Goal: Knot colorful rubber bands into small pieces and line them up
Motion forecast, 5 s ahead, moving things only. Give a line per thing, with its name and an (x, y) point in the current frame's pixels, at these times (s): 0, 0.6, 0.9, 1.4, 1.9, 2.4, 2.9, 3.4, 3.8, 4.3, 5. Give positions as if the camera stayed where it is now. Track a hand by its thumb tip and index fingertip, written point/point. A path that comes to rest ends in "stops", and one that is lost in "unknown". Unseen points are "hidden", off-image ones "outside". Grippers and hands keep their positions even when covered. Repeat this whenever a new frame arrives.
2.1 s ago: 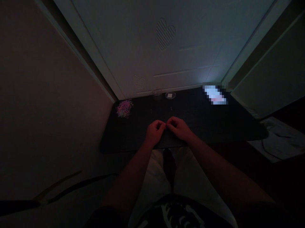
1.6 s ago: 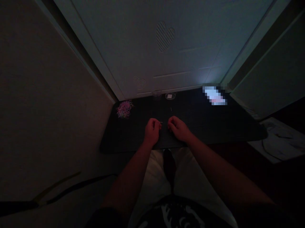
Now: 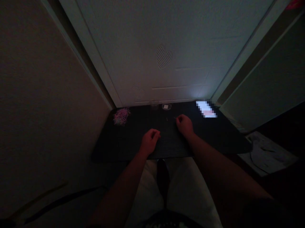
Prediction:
small knotted rubber band: (175, 118) (175, 120) (174, 120) (175, 120) (166, 135) stops
left hand: (159, 133)/(160, 134) (161, 135)/(161, 135) (163, 137)/(163, 137) stops
right hand: (176, 119)/(176, 121) (183, 117)/(179, 117) (175, 120)/(176, 122) (176, 119)/(176, 121) (169, 136)/(168, 138) (168, 138)/(165, 138) (168, 137)/(167, 138) stops

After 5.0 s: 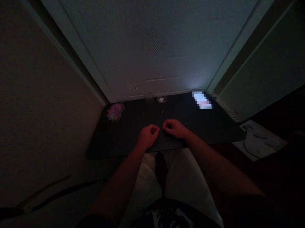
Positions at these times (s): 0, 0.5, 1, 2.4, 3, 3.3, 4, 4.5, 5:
small knotted rubber band: (162, 129) (173, 117) (173, 114) (173, 110) hidden hidden hidden hidden hidden
left hand: (159, 130)/(159, 130) (159, 130)/(159, 130) (159, 131)/(159, 131) (158, 131)/(159, 131) (152, 125)/(145, 118) (149, 123)/(143, 116) (148, 123)/(141, 116) (161, 122)/(155, 115) (160, 121)/(153, 114)
right hand: (165, 130)/(164, 130) (176, 116)/(176, 117) (175, 113)/(175, 114) (175, 108)/(173, 107) (171, 115)/(168, 112) (172, 114)/(170, 112) (178, 111)/(176, 107) (163, 118)/(162, 114) (163, 119)/(161, 114)

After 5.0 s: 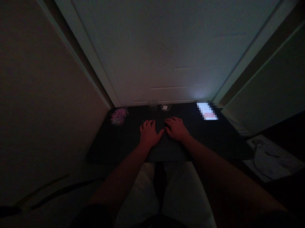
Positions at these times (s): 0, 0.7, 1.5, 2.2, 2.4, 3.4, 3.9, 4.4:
small pink rubber band: hidden hidden hidden hidden hidden (116, 119) (140, 123) (155, 133)
left hand: (163, 130)/(156, 121) (154, 131)/(151, 126) (125, 125)/(122, 120) (123, 121)/(123, 119) (119, 118)/(121, 115) (117, 121)/(115, 121) (139, 124)/(138, 123) (153, 133)/(153, 131)
right hand: (166, 128)/(164, 122) (170, 126)/(170, 126) (167, 137)/(168, 139) (167, 136)/(167, 138) (167, 136)/(167, 138) (167, 137)/(168, 137) (160, 140)/(159, 135) (156, 136)/(156, 133)

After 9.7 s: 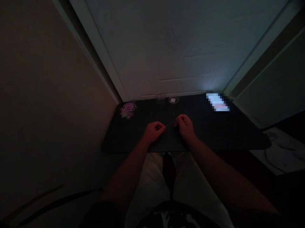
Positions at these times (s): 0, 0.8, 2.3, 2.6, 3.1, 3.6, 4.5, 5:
small pink rubber band: (171, 123) (165, 126) (165, 126) (170, 126) (167, 126) stops
right hand: (177, 118)/(177, 121) (164, 129)/(164, 124) (167, 127)/(166, 124) (175, 120)/(176, 121) (169, 125)/(170, 126) stops

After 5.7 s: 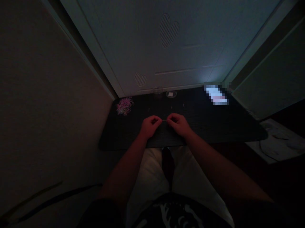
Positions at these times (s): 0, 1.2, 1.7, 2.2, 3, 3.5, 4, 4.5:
small pale knotted rubber band: (172, 107) (171, 108) (163, 112) (164, 112) (173, 106) (171, 108) stops
small pink rubber band: (164, 120) (165, 115) (162, 114) (163, 113) (164, 111) (168, 109) (169, 109) (171, 110)
left hand: (162, 121)/(161, 122) (163, 114)/(160, 116) (162, 114)/(159, 116) (162, 113)/(160, 115) (163, 112)/(163, 113) (170, 110)/(169, 110) (169, 112)/(171, 110) (169, 113)/(172, 111)
right hand: (167, 121)/(168, 122) (171, 109)/(173, 110) (166, 113)/(165, 115) (166, 114)/(166, 116) (176, 107)/(176, 109) (173, 108)/(173, 111) (174, 111)/(171, 110) (174, 112)/(171, 111)

